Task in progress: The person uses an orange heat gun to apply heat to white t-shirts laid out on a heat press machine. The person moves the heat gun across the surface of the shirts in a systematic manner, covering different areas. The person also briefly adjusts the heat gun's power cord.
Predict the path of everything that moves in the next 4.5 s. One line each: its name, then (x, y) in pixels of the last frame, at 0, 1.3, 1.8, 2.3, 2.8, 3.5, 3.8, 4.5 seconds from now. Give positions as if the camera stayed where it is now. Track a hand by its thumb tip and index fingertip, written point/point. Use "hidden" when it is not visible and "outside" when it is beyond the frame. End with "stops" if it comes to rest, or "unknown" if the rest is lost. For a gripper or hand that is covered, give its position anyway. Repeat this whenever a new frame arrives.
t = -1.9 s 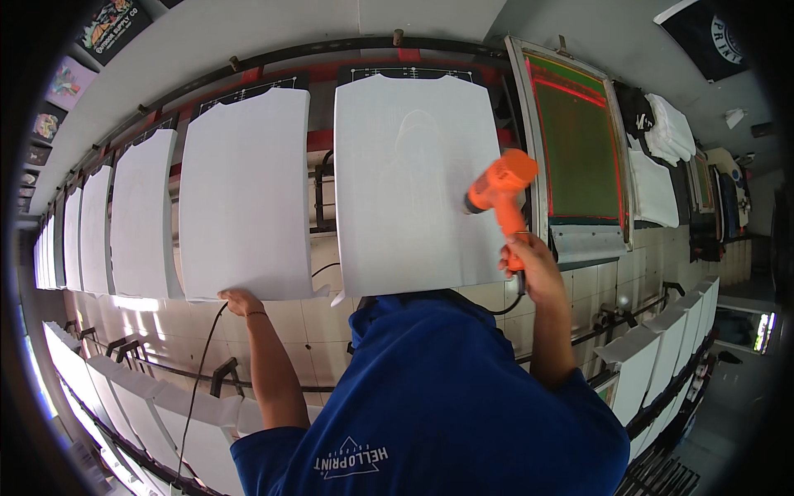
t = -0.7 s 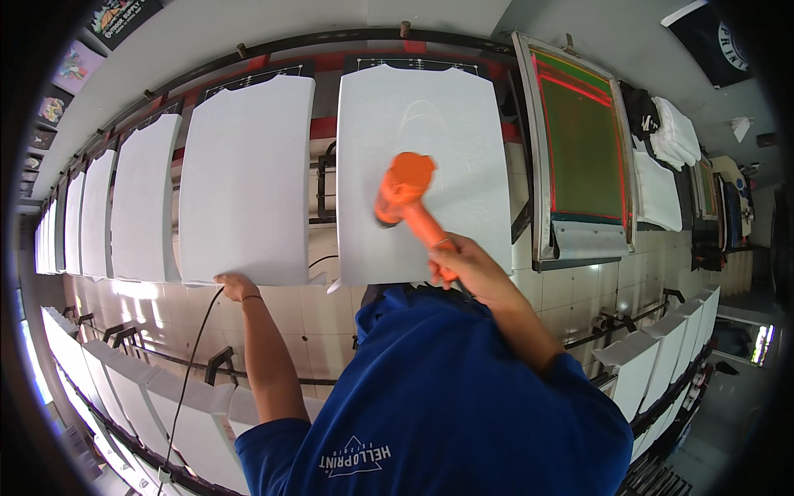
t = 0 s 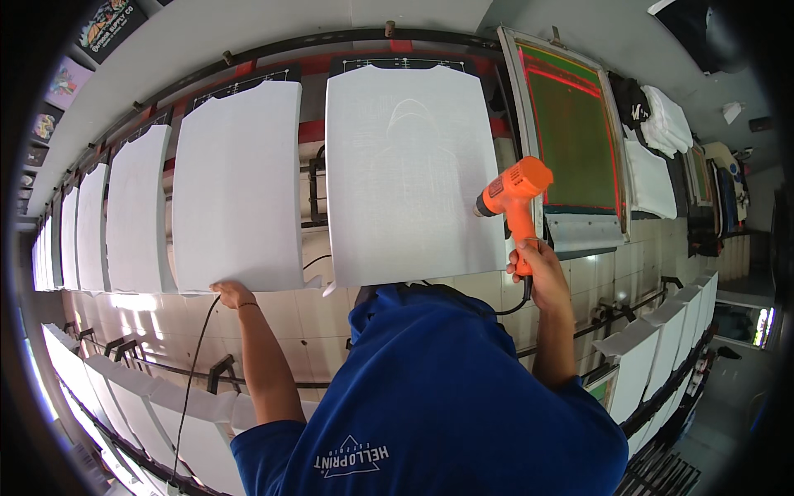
orange heat gun: (516, 196) (459, 200) (429, 204) (386, 202) (368, 181) (431, 148) (439, 148) (479, 153)
left hand: (210, 284)/(232, 283) (210, 284)/(232, 285) (210, 284)/(233, 284) (219, 278)/(224, 285) (259, 220)/(243, 222) (302, 173)/(292, 173) (312, 171)/(306, 173) (327, 174)/(327, 181)
right hand: (521, 241)/(514, 247) (479, 255)/(475, 257) (455, 262)/(450, 263) (413, 263)/(411, 264) (382, 243)/(384, 248) (427, 207)/(421, 211) (424, 211)/(421, 211) (452, 208)/(450, 202)

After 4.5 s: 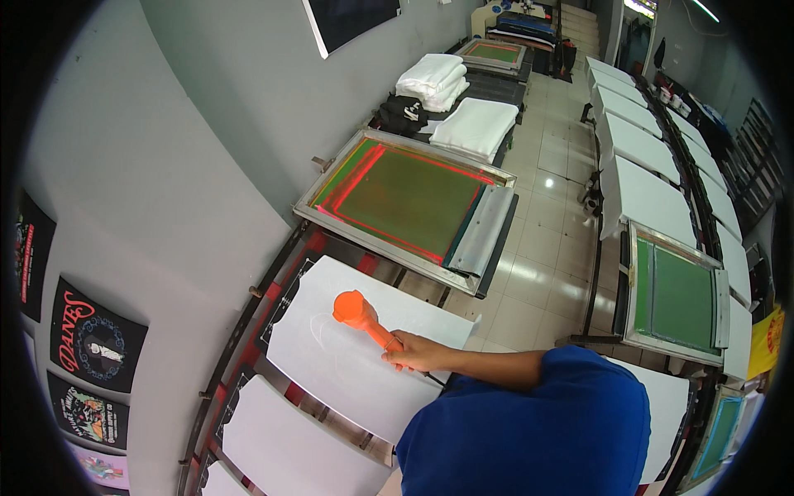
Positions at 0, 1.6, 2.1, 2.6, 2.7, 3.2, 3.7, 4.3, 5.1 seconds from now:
orange heat gun: (360, 315) (605, 164) (631, 145) (635, 128) (633, 122) (618, 85) (605, 63) (593, 41) (597, 44)
black power cord: hidden hidden hidden (566, 62) (573, 56) (588, 43) (581, 27) (581, 16) (598, 20)
white extension socket with cable: hidden hidden hidden hidden hidden (719, 159) (673, 61) hidden hidden
right hand: (383, 358)/(385, 352) (624, 199)/(601, 183) (633, 160)/(621, 152) (631, 132)/(626, 135) (629, 125)/(625, 128) (614, 86)/(612, 90) (602, 63)/(601, 67) (590, 42)/(589, 44) (593, 43)/(593, 45)

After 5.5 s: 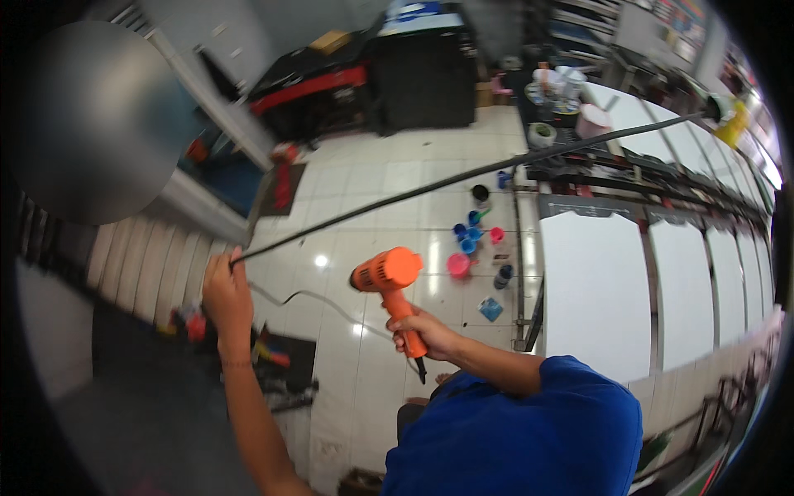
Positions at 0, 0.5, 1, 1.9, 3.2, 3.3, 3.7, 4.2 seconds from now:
orange heat gun: (390, 279) (372, 206) (369, 112) (462, 43) (629, 77) (630, 75) (622, 78) (615, 70)
black power cord: (292, 238) (296, 84) (337, 13) outside (593, 120) (591, 122) (618, 73) (617, 72)
white extension socket with cable: (720, 108) (603, 21) outside (596, 29) (644, 69) stops
left hand: (236, 256)/(235, 264) (260, 98)/(245, 114) (318, 19)/(308, 27) outside (552, 75)/(549, 77) (562, 80)/(560, 82) (648, 97)/(645, 99) (720, 116)/(724, 122)
right hand: (395, 325)/(384, 308) (351, 242)/(360, 229) (350, 129)/(359, 126) (444, 44)/(453, 48) (621, 71)/(628, 80) (620, 68)/(627, 77) (617, 69)/(621, 80) (617, 68)/(614, 74)

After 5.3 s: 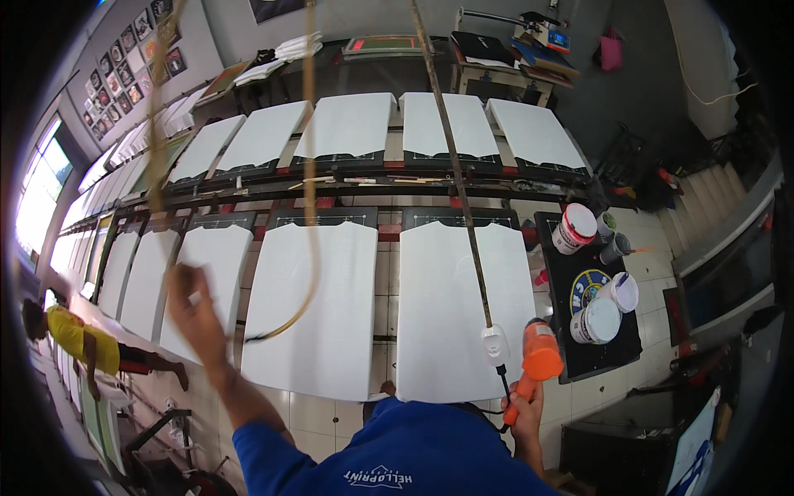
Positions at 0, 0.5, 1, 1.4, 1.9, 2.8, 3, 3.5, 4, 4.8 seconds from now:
orange heat gun: (537, 360) (484, 339) (461, 374) (478, 372) (490, 362) (525, 233) (519, 233) (504, 230) (518, 235) (526, 248)
black power cord: (506, 396) (490, 381) (477, 422) (469, 413) (443, 405) (277, 352) (283, 354) (355, 313) stops
white extension socket with cable: (495, 346) (495, 346) (495, 346) (495, 346) (431, 361) (264, 301) (274, 300) (371, 235) stops
looped tan cable: (304, 298) (406, 402) (617, 124) (300, 60) stops
left hand: (193, 276)/(190, 267) (768, 284)/(748, 144) (677, 268)/(703, 194) (368, 357)/(380, 344) (413, 373)/(421, 371) (283, 375)/(277, 369) (284, 378)/(266, 372) (560, 403)/(585, 387) (613, 478)/(632, 472) (380, 319)/(375, 301)
right hand: (513, 396)/(527, 371) (480, 382)/(490, 348) (470, 418)/(471, 379) (471, 418)/(472, 390) (485, 405)/(487, 375) (532, 258)/(527, 269) (522, 261)/(522, 271) (512, 256)/(513, 267) (525, 261)/(526, 272) (533, 277)/(532, 286)

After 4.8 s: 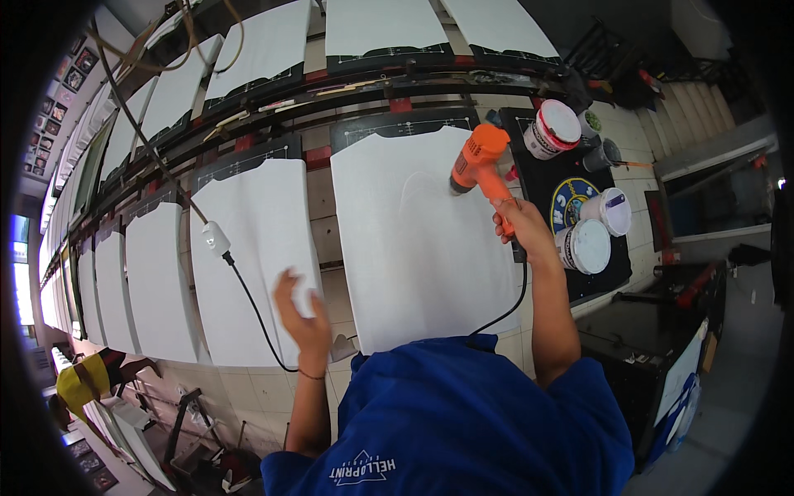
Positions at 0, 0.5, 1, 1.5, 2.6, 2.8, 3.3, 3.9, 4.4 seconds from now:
orange heat gun: (481, 161) (480, 181) (451, 163) (427, 152) (373, 159) (370, 155) (383, 168) (364, 204) (421, 157)
left hand: (305, 294)/(291, 276) (265, 349)/(260, 341) (269, 341)/(265, 337) stops
right hand: (495, 201)/(495, 210) (502, 222)/(499, 229) (471, 202)/(472, 212) (451, 189)/(453, 199) (403, 195)/(408, 204) (394, 196)/(399, 204) (410, 215)/(416, 220) (402, 242)/(409, 246) (442, 202)/(445, 210)

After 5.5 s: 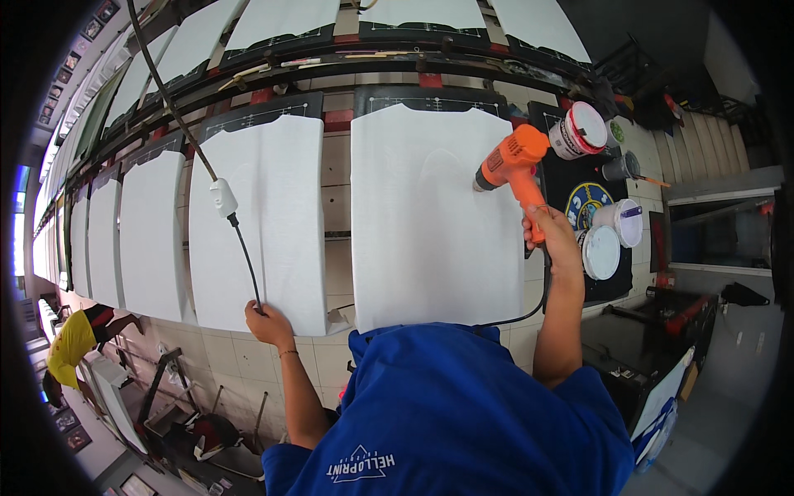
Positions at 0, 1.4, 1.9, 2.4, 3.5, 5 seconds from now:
orange heat gun: (515, 161) (444, 190) (467, 195) (482, 202) (473, 216) (485, 238)
black power cord: (253, 279) (254, 299) stops
left hand: (261, 307)/(255, 302) (497, 481)/(510, 472) (540, 487)/(573, 459) (284, 269)/(282, 257) (229, 310)/(217, 322) (225, 313)/(236, 317)
right hand: (528, 206)/(525, 213) (466, 245)/(460, 246) (492, 249)/(488, 253) (493, 254)/(486, 257) (477, 271)/(471, 271) (493, 293)/(487, 293)

